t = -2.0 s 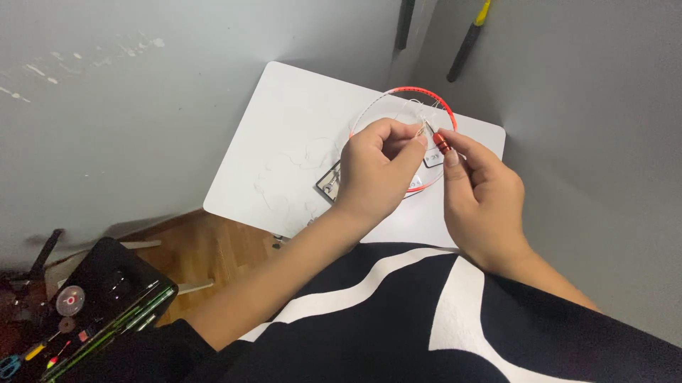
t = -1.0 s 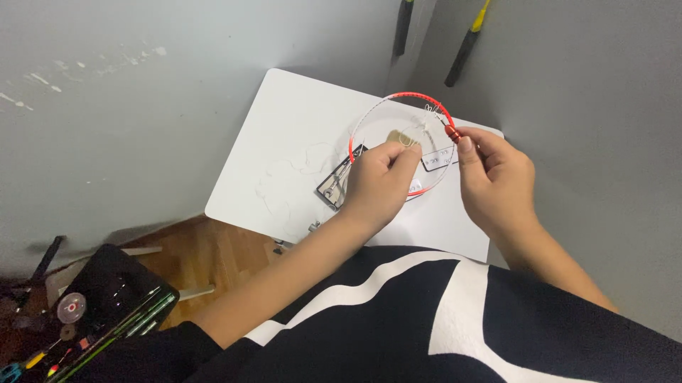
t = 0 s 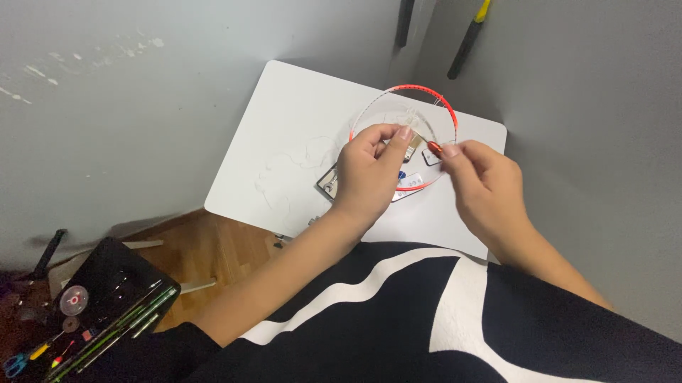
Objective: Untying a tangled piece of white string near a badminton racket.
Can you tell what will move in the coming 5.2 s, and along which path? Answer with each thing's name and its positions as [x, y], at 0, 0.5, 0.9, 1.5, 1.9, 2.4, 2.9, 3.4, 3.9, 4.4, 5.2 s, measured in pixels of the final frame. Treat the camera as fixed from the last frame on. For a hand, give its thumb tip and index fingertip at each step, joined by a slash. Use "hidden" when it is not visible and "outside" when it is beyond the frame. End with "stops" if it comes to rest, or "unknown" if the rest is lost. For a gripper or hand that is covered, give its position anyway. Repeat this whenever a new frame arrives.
red precision screwdriver: [436, 149] [477, 133] [475, 118] [487, 108] [515, 103] [435, 148] [431, 148] [431, 153] [439, 144] [440, 151] [434, 144]
tangled white string: [410, 122] [422, 136] [418, 134] [422, 136] [419, 133] [419, 126] [418, 126] [417, 131] [426, 126] [431, 137] [424, 133]
left hand: [406, 133]/[410, 137] [415, 142]/[418, 147] [411, 142]/[416, 149] [415, 143]/[422, 151] [414, 140]/[419, 142] [414, 135]/[418, 138] [411, 134]/[417, 138] [415, 144]/[416, 141] [425, 140]/[424, 160] [429, 149]/[425, 170] [419, 131]/[426, 137]
right hand: [445, 150]/[439, 161] [430, 142]/[465, 144] [423, 139]/[460, 135] [436, 134]/[468, 127] [496, 121]/[488, 136] [442, 161]/[431, 136] [440, 167]/[427, 136] [436, 167]/[425, 145] [447, 146]/[432, 164] [447, 145]/[448, 166] [435, 145]/[430, 152]

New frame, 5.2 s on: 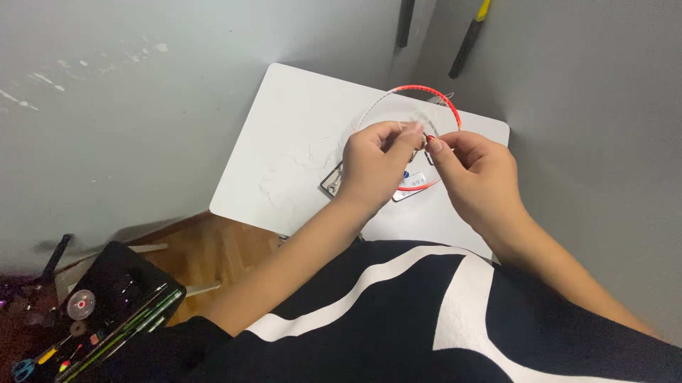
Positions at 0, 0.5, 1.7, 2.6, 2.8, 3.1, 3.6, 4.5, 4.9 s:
red precision screwdriver: [430, 140] [474, 119] [466, 111] [464, 117] [464, 117] [467, 121] [467, 123] [470, 106] [447, 112]
tangled white string: [420, 130] [413, 114] [427, 126] [435, 132] [435, 132] [438, 136] [431, 140] [417, 127] [417, 112]
left hand: [415, 128]/[422, 134] [407, 116]/[421, 127] [408, 131]/[413, 137] [424, 135]/[417, 141] [423, 135]/[428, 141] [419, 148]/[422, 156] [418, 141]/[400, 154] [391, 111]/[393, 128] [395, 101]/[387, 124]
right hand: [432, 141]/[427, 148] [449, 125]/[451, 119] [442, 128]/[441, 131] [442, 134]/[437, 132] [445, 136]/[438, 131] [449, 140]/[446, 145] [448, 140]/[449, 145] [448, 125]/[453, 138] [437, 123]/[429, 139]

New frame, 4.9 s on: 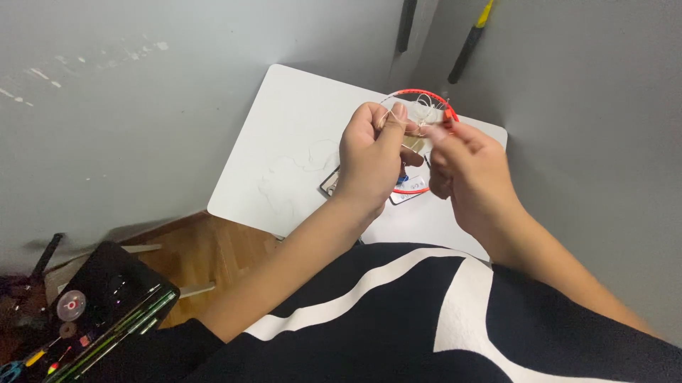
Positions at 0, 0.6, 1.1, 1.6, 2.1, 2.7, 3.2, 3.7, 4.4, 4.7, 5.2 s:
red precision screwdriver: [449, 117] [494, 109] [486, 113] [479, 111] [476, 114] [475, 111] [434, 132] stops
tangled white string: [420, 117] [425, 125] [422, 119] [425, 119] [429, 124] [414, 104] [407, 103] [414, 106] [414, 107] [416, 110] [420, 105]
left hand: [398, 105]/[389, 128] [401, 117]/[386, 129] [393, 105]/[388, 123] [387, 106]/[382, 121] [414, 118]/[402, 114] [409, 117]/[411, 109] [404, 110]/[405, 100] [409, 110]/[418, 102] stops
right hand: [439, 128]/[430, 143] [461, 120]/[473, 132] [454, 124]/[465, 134] [445, 120]/[457, 131] [452, 121]/[458, 135] [467, 128]/[457, 104] [438, 148]/[431, 122] stops

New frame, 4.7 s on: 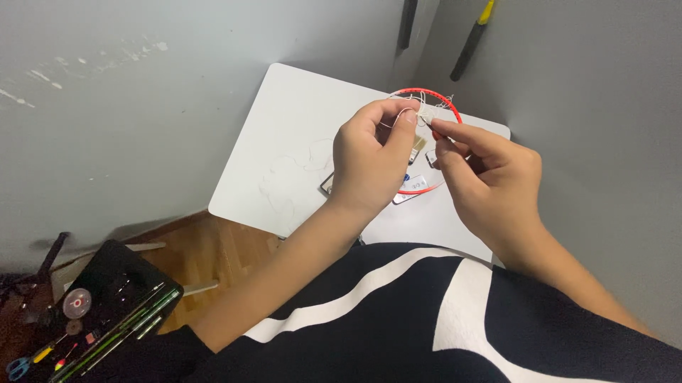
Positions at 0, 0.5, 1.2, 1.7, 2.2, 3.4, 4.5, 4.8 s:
tangled white string: [419, 110] [423, 104] [412, 95] [418, 98] [417, 100] [426, 101] [415, 118] [414, 117]
left hand: [411, 113]/[417, 109] [411, 111]/[420, 104] [404, 107]/[386, 86] [408, 111]/[393, 87] [407, 111]/[397, 88] [415, 117]/[414, 96] [411, 118]/[427, 118] [409, 117]/[426, 116]
right hand: [443, 147]/[436, 123] [443, 147]/[437, 122] [448, 149]/[441, 127] [446, 143]/[436, 114] [447, 145]/[436, 119] [449, 149]/[439, 123] [449, 146]/[440, 137] [450, 146]/[441, 138]

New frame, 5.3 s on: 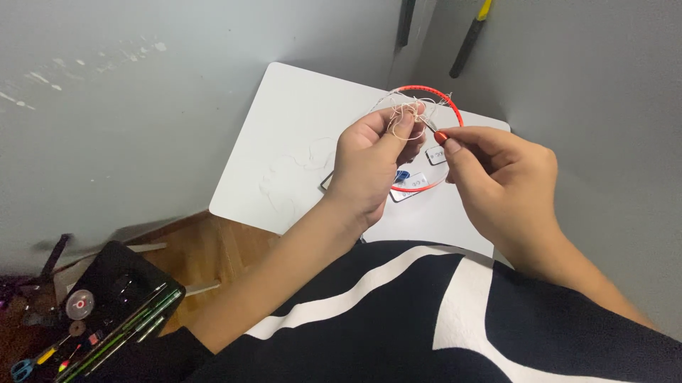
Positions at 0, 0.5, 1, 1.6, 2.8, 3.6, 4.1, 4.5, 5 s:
red precision screwdriver: [441, 137] [441, 138] [441, 139] [449, 138] [462, 135] [459, 137] [457, 148] [452, 142] [449, 141]
tangled white string: [411, 113] [411, 112] [412, 113] [425, 109] [443, 109] [448, 105] [439, 110] [437, 109] [433, 108]
left hand: [407, 113]/[422, 113] [409, 112]/[424, 111] [412, 113]/[424, 111] [424, 112]/[440, 111] [439, 113]/[449, 123] [444, 120]/[445, 123] [432, 129]/[433, 133] [436, 126]/[445, 121] [434, 122]/[436, 126]
right hand: [449, 144]/[441, 136] [449, 145]/[441, 137] [450, 147]/[441, 138] [449, 152]/[452, 141] [472, 142]/[465, 142] [472, 139]/[464, 145] [471, 140]/[450, 149] [464, 137]/[452, 148] [461, 141]/[453, 151]

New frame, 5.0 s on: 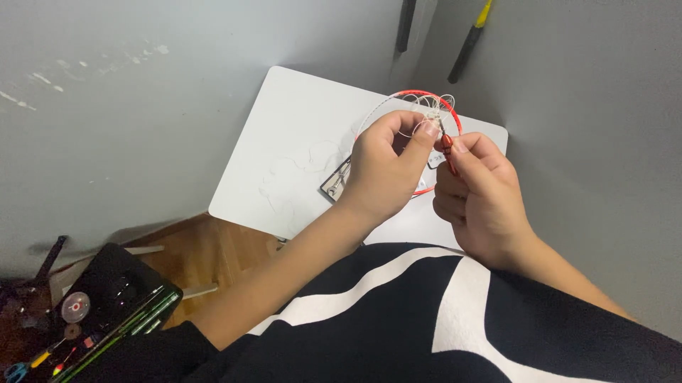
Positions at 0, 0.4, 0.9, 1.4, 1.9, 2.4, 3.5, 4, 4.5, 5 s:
red precision screwdriver: [447, 145] [446, 145] [448, 145] [469, 153] [506, 126] [478, 113] [512, 114] [480, 77] [444, 85] [486, 89]
tangled white string: [430, 112] [426, 113] [428, 119] [449, 127] [480, 97] [420, 126] [334, 111] [400, 108] [417, 114] [432, 100]
left hand: [432, 126]/[434, 129] [431, 124]/[431, 129] [428, 130]/[422, 130] [445, 147]/[437, 143] [445, 150]/[439, 150] [403, 129]/[407, 138] [317, 98]/[308, 112] [390, 123]/[388, 90] [374, 130]/[378, 90] [376, 124]/[359, 113]
right hand: [458, 144]/[451, 155] [460, 145]/[453, 155] [454, 151]/[452, 152] [478, 153]/[469, 156] [525, 111]/[496, 129] [472, 109]/[462, 127] [502, 120]/[499, 133] [440, 95]/[435, 82] [446, 92]/[437, 112] [505, 74]/[480, 105]

